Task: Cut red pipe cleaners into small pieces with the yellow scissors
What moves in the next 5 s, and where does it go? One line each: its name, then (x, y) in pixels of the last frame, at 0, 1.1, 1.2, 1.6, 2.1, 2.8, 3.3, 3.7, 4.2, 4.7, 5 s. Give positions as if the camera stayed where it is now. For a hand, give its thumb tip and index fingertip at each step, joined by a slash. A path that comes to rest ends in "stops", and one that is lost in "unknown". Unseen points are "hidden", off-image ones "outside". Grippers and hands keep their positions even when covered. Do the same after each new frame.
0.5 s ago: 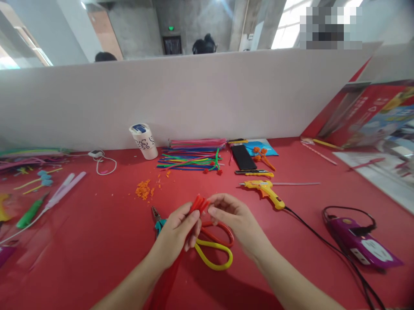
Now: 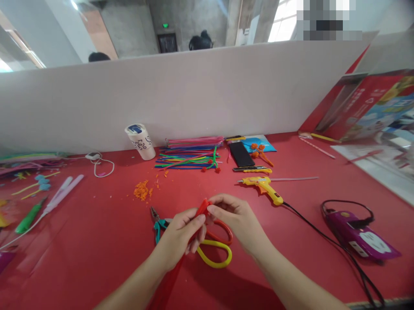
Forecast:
bundle of red pipe cleaners: (181, 259) (183, 258) (183, 258) (181, 257) (156, 243) (173, 241) (187, 234) (187, 238) (181, 237) (176, 229) (175, 228)
yellow-handled scissors: (205, 241) (205, 241) (205, 241) (205, 241) (199, 237) (226, 199) (228, 185) (231, 188) (227, 188) (233, 222) (231, 220)
left hand: (205, 215)/(210, 226) (206, 218)/(208, 233) (206, 218)/(208, 233) (205, 216)/(209, 227) (185, 200)/(186, 208) (199, 205)/(201, 216) (208, 207)/(211, 216) (212, 207)/(214, 219) (205, 203)/(207, 213) (204, 193)/(205, 203) (204, 194)/(203, 205)
right hand: (210, 208)/(209, 209) (208, 206)/(209, 212) (208, 207)/(209, 212) (205, 208)/(206, 216) (209, 234)/(207, 228) (218, 213)/(222, 214) (209, 198)/(218, 195) (212, 199)/(219, 196) (217, 198)/(224, 199) (226, 230)/(234, 232) (223, 227)/(235, 233)

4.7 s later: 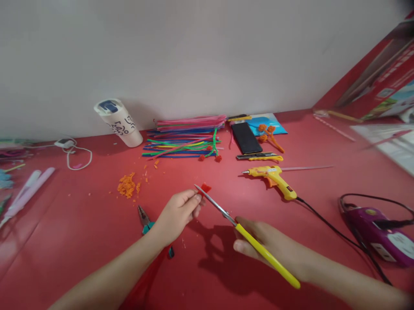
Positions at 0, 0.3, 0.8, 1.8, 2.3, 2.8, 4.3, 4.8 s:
bundle of red pipe cleaners: (166, 246) (166, 244) (167, 236) (174, 230) (176, 232) (175, 235) (179, 258) (169, 253)
yellow-handled scissors: (239, 228) (236, 226) (232, 221) (232, 219) (231, 221) hidden (223, 200) (232, 206)
left hand: (203, 195)/(203, 206) (202, 195)/(201, 208) (200, 192)/(202, 203) (200, 196)/(202, 203) (201, 199)/(202, 206) (202, 201)/(202, 208) (215, 228)/(213, 240) (202, 206)/(203, 218)
right hand: (233, 245)/(240, 240) (228, 240)/(242, 242) (224, 229)/(240, 240) (219, 225)/(235, 237) (218, 221)/(236, 238) unknown

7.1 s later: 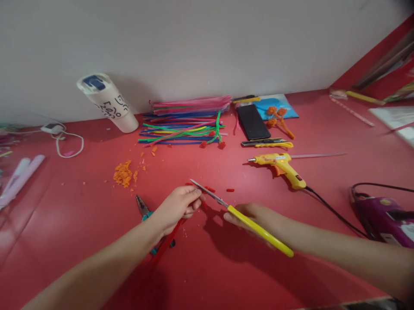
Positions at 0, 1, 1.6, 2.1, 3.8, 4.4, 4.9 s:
bundle of red pipe cleaners: (173, 233) (184, 246) (182, 246) (170, 246) (175, 235) (178, 238) (184, 243)
yellow-handled scissors: (234, 211) (225, 215) (234, 195) (245, 224) hidden (239, 196) (222, 204)
left hand: (203, 192)/(205, 202) (224, 229)/(225, 237) (218, 213)/(218, 227) (202, 190)/(204, 200) (204, 195)/(204, 203) (208, 196)/(210, 208) (216, 218)/(214, 234)
right hand: (224, 216)/(243, 226) (222, 226)/(227, 228) (225, 207)/(237, 213) (233, 238)/(247, 243) unknown

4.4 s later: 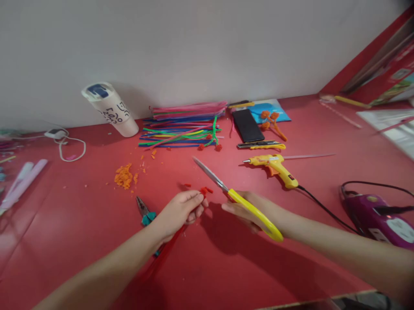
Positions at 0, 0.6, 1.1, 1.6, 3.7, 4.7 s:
bundle of red pipe cleaners: (177, 235) (182, 240) (181, 242) (165, 235) (170, 231) (180, 245)
yellow-handled scissors: (234, 195) (218, 203) (226, 199) (237, 209) hidden (227, 200)
left hand: (204, 195)/(207, 207) (212, 216)/(210, 231) (214, 218)/(215, 232) (194, 191)/(195, 200) (198, 194)/(201, 203) (217, 220)/(215, 233)
right hand: (220, 208)/(234, 216) (214, 213)/(221, 216) (220, 210)/(226, 219) (229, 219)/(244, 227) unknown

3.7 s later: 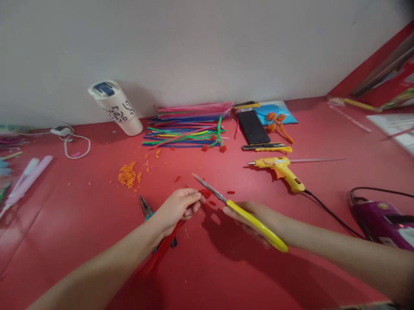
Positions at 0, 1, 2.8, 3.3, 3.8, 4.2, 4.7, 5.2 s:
bundle of red pipe cleaners: (174, 232) (184, 246) (173, 235) (176, 231) (179, 230) (180, 233) (180, 252) (181, 246)
yellow-handled scissors: hidden (233, 202) (238, 220) (236, 215) (233, 215) (235, 206) (223, 199) (230, 200)
left hand: (202, 195)/(205, 204) (222, 223)/(220, 236) (204, 193)/(206, 203) (204, 194)/(207, 202) (204, 196)/(207, 202) (207, 197)/(209, 205) (217, 217)/(219, 225) (219, 219)/(216, 233)

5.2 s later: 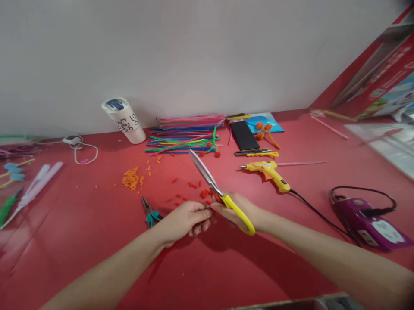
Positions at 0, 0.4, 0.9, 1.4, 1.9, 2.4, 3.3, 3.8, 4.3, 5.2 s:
bundle of red pipe cleaners: (180, 238) (178, 234) (171, 230) (172, 229) (173, 227) (176, 227) (183, 240) (187, 230) (185, 235) (177, 226)
yellow-handled scissors: (223, 197) (226, 188) (229, 211) (228, 210) (226, 209) (224, 208) (221, 205) (227, 191) (233, 197) (241, 207)
left hand: (212, 213)/(210, 225) (205, 199)/(206, 211) (198, 188)/(197, 198) (197, 189)/(201, 196) (199, 192)/(201, 200) (201, 194)/(203, 201) (214, 217)/(216, 224) (221, 206)/(219, 219) (216, 206)/(217, 217) (200, 191)/(202, 200)
right hand: (213, 205)/(218, 212) (217, 200)/(230, 208) (220, 220)/(237, 229) unknown

